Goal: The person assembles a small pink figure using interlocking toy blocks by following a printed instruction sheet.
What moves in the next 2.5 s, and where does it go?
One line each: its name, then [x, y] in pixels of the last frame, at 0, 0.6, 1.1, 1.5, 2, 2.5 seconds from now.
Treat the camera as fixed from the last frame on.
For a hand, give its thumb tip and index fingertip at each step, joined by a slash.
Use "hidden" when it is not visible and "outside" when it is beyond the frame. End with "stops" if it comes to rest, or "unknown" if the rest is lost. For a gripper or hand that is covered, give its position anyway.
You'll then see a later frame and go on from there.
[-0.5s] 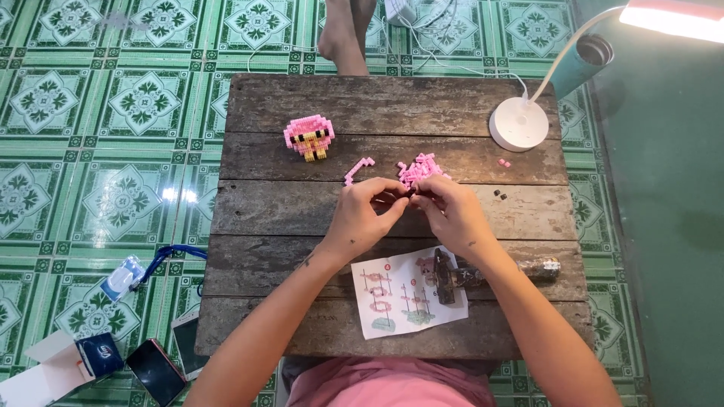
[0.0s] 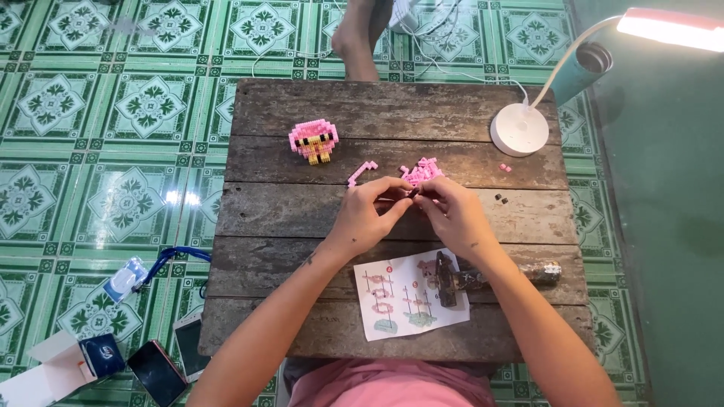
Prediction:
right hand: [420, 199]/[416, 196] [417, 204]/[413, 198] [420, 193]/[418, 177] [421, 194]/[419, 185] [423, 198]/[418, 197] [444, 204]/[435, 183]

